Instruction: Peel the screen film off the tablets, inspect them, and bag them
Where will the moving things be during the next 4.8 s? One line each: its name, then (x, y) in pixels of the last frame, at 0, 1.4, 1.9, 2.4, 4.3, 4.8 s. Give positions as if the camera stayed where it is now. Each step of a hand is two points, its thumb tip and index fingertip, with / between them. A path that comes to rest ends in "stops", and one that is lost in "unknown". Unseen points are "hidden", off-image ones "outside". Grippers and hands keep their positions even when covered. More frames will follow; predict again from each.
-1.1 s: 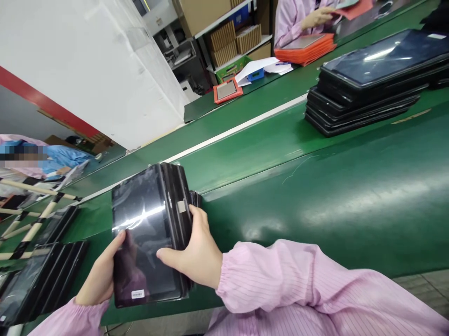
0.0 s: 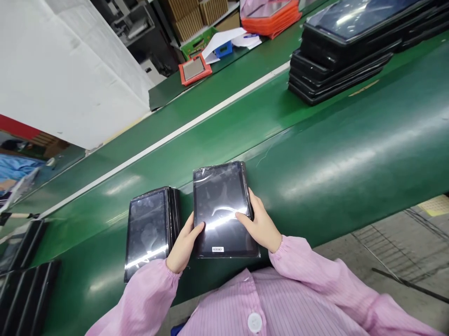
stack of black tablets: (151, 231) (151, 231) (151, 231) (151, 232) (171, 210) (144, 237)
black tablet: (223, 210) hidden (118, 241) (120, 232) stops
right hand: (238, 211)/(244, 185) (242, 195)/(241, 185) (236, 186)/(236, 181) (227, 200)/(236, 177) (180, 259)/(178, 215) (155, 295)/(140, 241)

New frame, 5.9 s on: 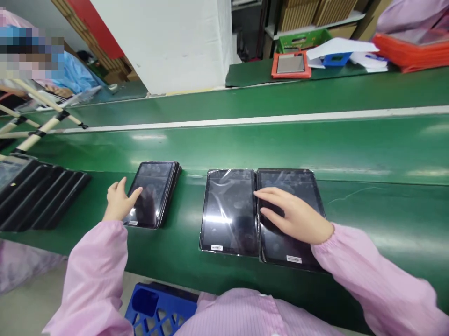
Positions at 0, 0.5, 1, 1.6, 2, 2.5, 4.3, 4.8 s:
black tablet: (229, 212) (233, 209) (231, 209) (230, 215) (230, 213) (229, 212) (225, 227) (222, 226)
clear screen film: (229, 212) (229, 212) (230, 209) (224, 220) (234, 221) (244, 223) (232, 220) (222, 216)
left hand: (144, 188)/(130, 181) (214, 242)/(201, 224) (214, 243)/(202, 224) (214, 259)/(198, 226) (214, 257)/(197, 226) (213, 262)/(196, 226) (185, 269)/(196, 213) (200, 236)/(197, 208)
right hand: (261, 206)/(249, 194) (248, 169)/(246, 169) (245, 173)/(247, 172) (243, 183)/(248, 182) (247, 180)/(258, 177) (251, 182)/(262, 180) (263, 212)/(262, 217) (231, 184)/(216, 173)

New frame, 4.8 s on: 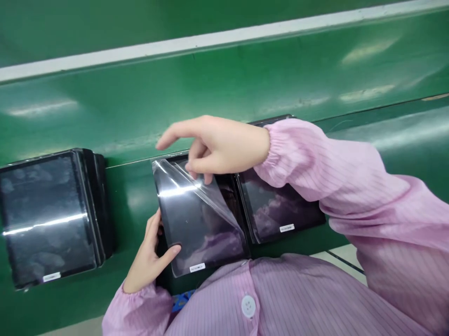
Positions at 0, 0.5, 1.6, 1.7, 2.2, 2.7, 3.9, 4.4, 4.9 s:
clear screen film: (196, 215) (147, 238) (208, 222) (208, 212) stops
clear screen film: (277, 185) (277, 185) (277, 185) (277, 185) (277, 185) (277, 185) (287, 190) (269, 184) (287, 199)
left hand: (177, 238)/(159, 205) (178, 240)/(158, 205) (241, 249)/(243, 222) (247, 247)/(239, 214) (263, 239)/(252, 193) (252, 224)/(236, 186) unknown
right hand: (195, 167)/(161, 156) (168, 150)/(156, 137) (272, 138)/(259, 112) (289, 127)/(280, 106) (294, 126)/(290, 124) (295, 123)/(289, 122) (323, 125)/(315, 134) (299, 139)/(296, 138) (321, 141)/(320, 149)

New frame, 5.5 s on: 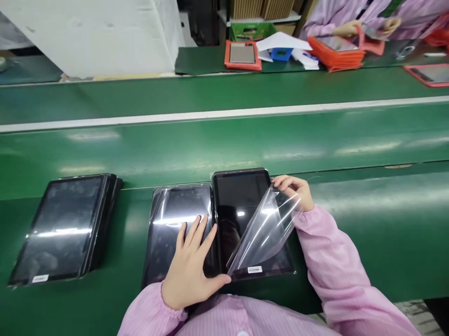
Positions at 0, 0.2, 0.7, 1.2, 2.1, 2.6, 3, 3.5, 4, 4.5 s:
left hand: (223, 270)/(217, 225) (225, 272)/(217, 225) (233, 277)/(217, 221) (231, 257)/(212, 212) (212, 243)/(220, 217) (218, 226)/(223, 180) (219, 214)/(220, 177) (214, 216)/(220, 179) stops

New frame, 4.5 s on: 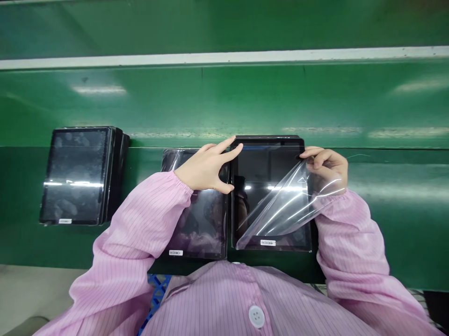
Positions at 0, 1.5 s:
clear screen film: (286, 207) (296, 197)
left hand: (230, 187)/(245, 146) (248, 235)/(255, 217)
right hand: (304, 167)/(316, 169) (333, 147)/(310, 153)

